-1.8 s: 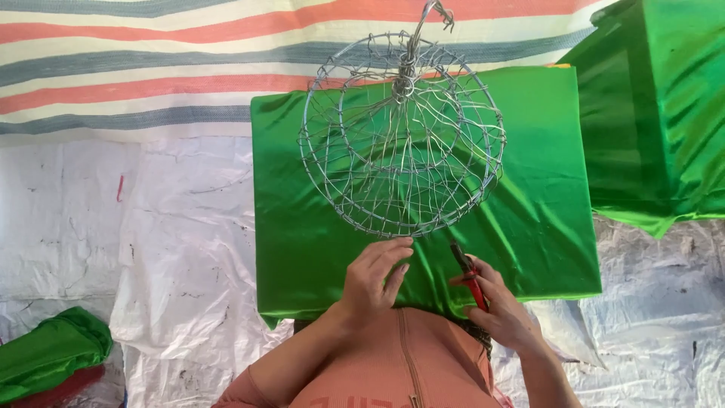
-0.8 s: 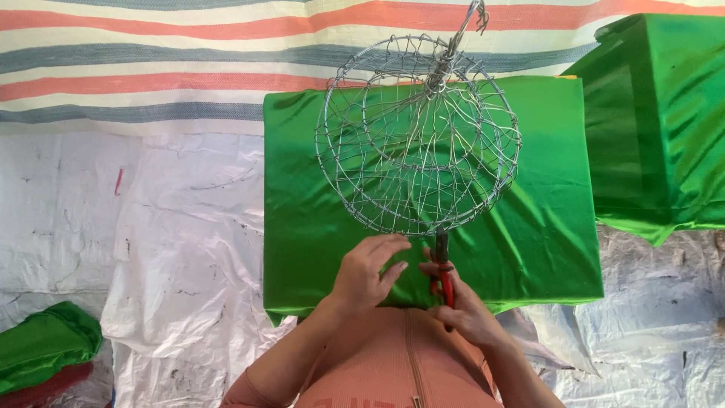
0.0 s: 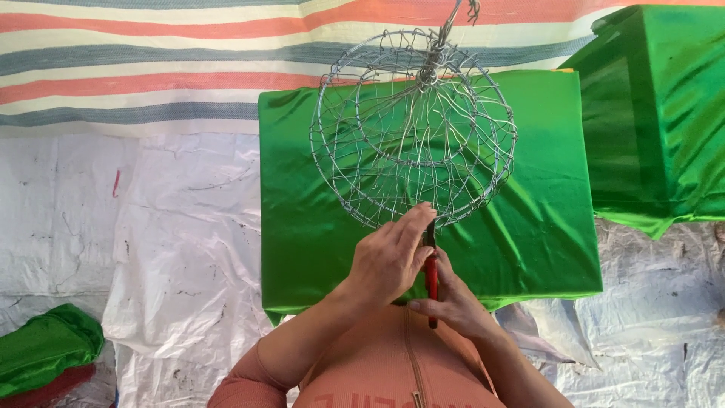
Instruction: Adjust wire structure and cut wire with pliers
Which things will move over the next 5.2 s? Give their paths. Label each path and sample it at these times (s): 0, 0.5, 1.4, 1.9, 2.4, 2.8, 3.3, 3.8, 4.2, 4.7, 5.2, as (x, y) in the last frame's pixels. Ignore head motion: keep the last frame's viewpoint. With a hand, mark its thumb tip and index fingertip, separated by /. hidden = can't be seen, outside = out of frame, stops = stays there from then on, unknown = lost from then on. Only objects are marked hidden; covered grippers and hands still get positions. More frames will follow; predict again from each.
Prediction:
red and black pliers: (432, 266) (469, 269) (513, 229) stops
left hand: (431, 249)/(431, 213) (415, 238)/(401, 212) (411, 261)/(414, 242) (421, 238)/(412, 211) (411, 222)/(398, 195) (414, 204)/(409, 177) (417, 187)/(409, 177) (407, 189)/(403, 177) (408, 198)/(398, 193) (395, 207)/(395, 192) (410, 193)/(391, 182)
right hand: (408, 303)/(407, 258) (455, 315)/(445, 287) (470, 255)/(468, 242) (442, 212)/(429, 201) (436, 205)/(426, 220) (432, 206)/(428, 222) (424, 205)/(421, 221) (412, 224)/(415, 205) (415, 221)/(409, 212) (414, 221)/(405, 218) (411, 221)/(401, 218)

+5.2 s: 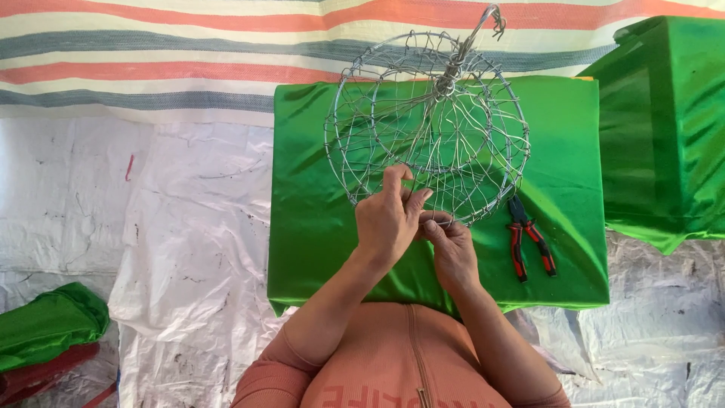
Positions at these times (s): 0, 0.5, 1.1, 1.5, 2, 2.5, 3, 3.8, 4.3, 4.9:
left hand: (429, 190)/(411, 178) (384, 183)/(374, 168) (384, 170)/(385, 161) (390, 155)/(380, 136) (406, 153)/(384, 129) (405, 150)/(390, 131) (407, 154)/(386, 144) (409, 150)/(387, 145) (411, 148)/(389, 144) (384, 147)/(388, 136)
right hand: (427, 220)/(416, 216) (428, 219)/(418, 210) (498, 229)/(505, 209) (476, 208)/(480, 196) (500, 208)/(513, 199) (481, 228)/(508, 201) (489, 231)/(500, 202) (486, 191)/(510, 185) (485, 184)/(513, 171) (512, 187)/(519, 165)

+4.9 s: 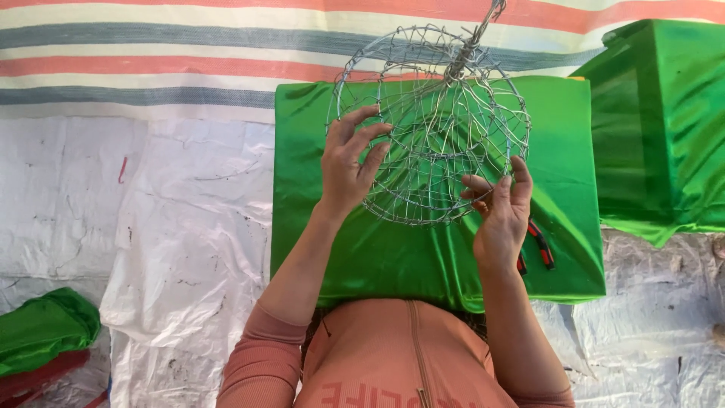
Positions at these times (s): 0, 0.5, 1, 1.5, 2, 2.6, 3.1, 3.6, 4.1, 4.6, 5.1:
left hand: (386, 141)/(390, 131) (416, 139)/(388, 126) (413, 135)/(390, 135) (402, 147)/(390, 133) (401, 148)/(393, 146) (411, 163)/(398, 145) (399, 159)/(398, 147) (408, 174)/(391, 162) (420, 172)/(405, 169) (400, 177)/(399, 171) (394, 210)/(379, 201)

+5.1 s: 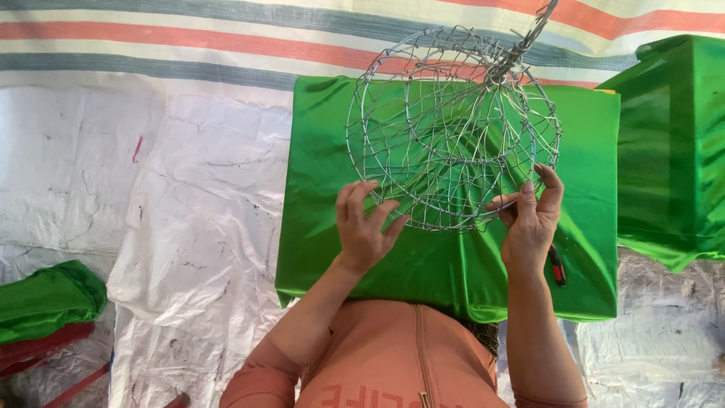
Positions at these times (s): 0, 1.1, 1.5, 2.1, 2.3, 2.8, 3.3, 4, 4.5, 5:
left hand: (409, 215)/(395, 205) (408, 203)/(403, 174) (395, 199)/(392, 175) (408, 235)/(388, 215) (403, 232)/(386, 219) (406, 232)/(390, 221) (412, 233)/(398, 225) (398, 207)/(399, 198) (407, 221)/(401, 202) (424, 230)/(404, 194)
right hand: (533, 186)/(540, 168) (529, 184)/(539, 164) (534, 184)/(540, 162) (516, 209)/(548, 168) (502, 235)/(503, 218) (437, 262)/(442, 234) (442, 255)/(440, 241) (418, 256)/(427, 220) (426, 256)/(433, 220) (427, 254)/(433, 219)

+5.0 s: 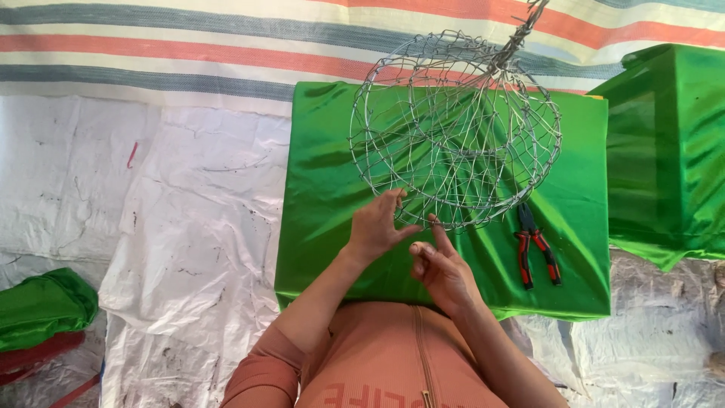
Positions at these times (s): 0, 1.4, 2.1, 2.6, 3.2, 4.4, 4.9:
left hand: (423, 228)/(403, 194) (402, 206)/(406, 197) (423, 223)/(408, 216) (421, 208)/(426, 197) (442, 204)/(431, 177) (444, 215)/(449, 173) (445, 221)/(452, 171)
right hand: (427, 251)/(432, 217) (441, 246)/(438, 219) (422, 267)/(435, 233) (464, 235)/(474, 224) (451, 186)/(468, 186) (441, 239)/(458, 222) (441, 253)/(453, 231)

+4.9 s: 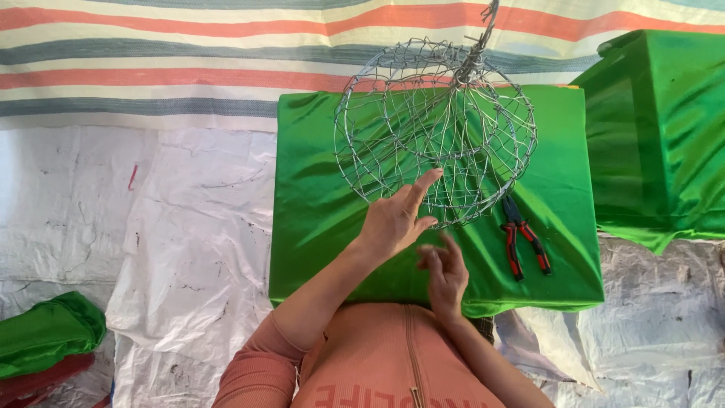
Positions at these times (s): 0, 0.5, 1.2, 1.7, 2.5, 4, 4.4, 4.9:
wire basket with hook: (435, 134) (435, 134) (438, 134) (438, 136) (430, 138) (433, 133) (433, 133) (431, 119)
left hand: (432, 221)/(434, 172) (433, 219)/(439, 168) (437, 220)/(444, 164) (436, 218)/(446, 165) (436, 220)/(443, 166) (418, 214)/(417, 169) (379, 219)/(358, 187) (386, 232)/(367, 197)
right hand: (433, 254)/(443, 231) (425, 221)/(424, 227) (433, 224)/(422, 229) (433, 224)/(424, 228) (434, 225)/(422, 221) (442, 245)/(439, 233) (448, 219)/(474, 207) (448, 208)/(461, 204)

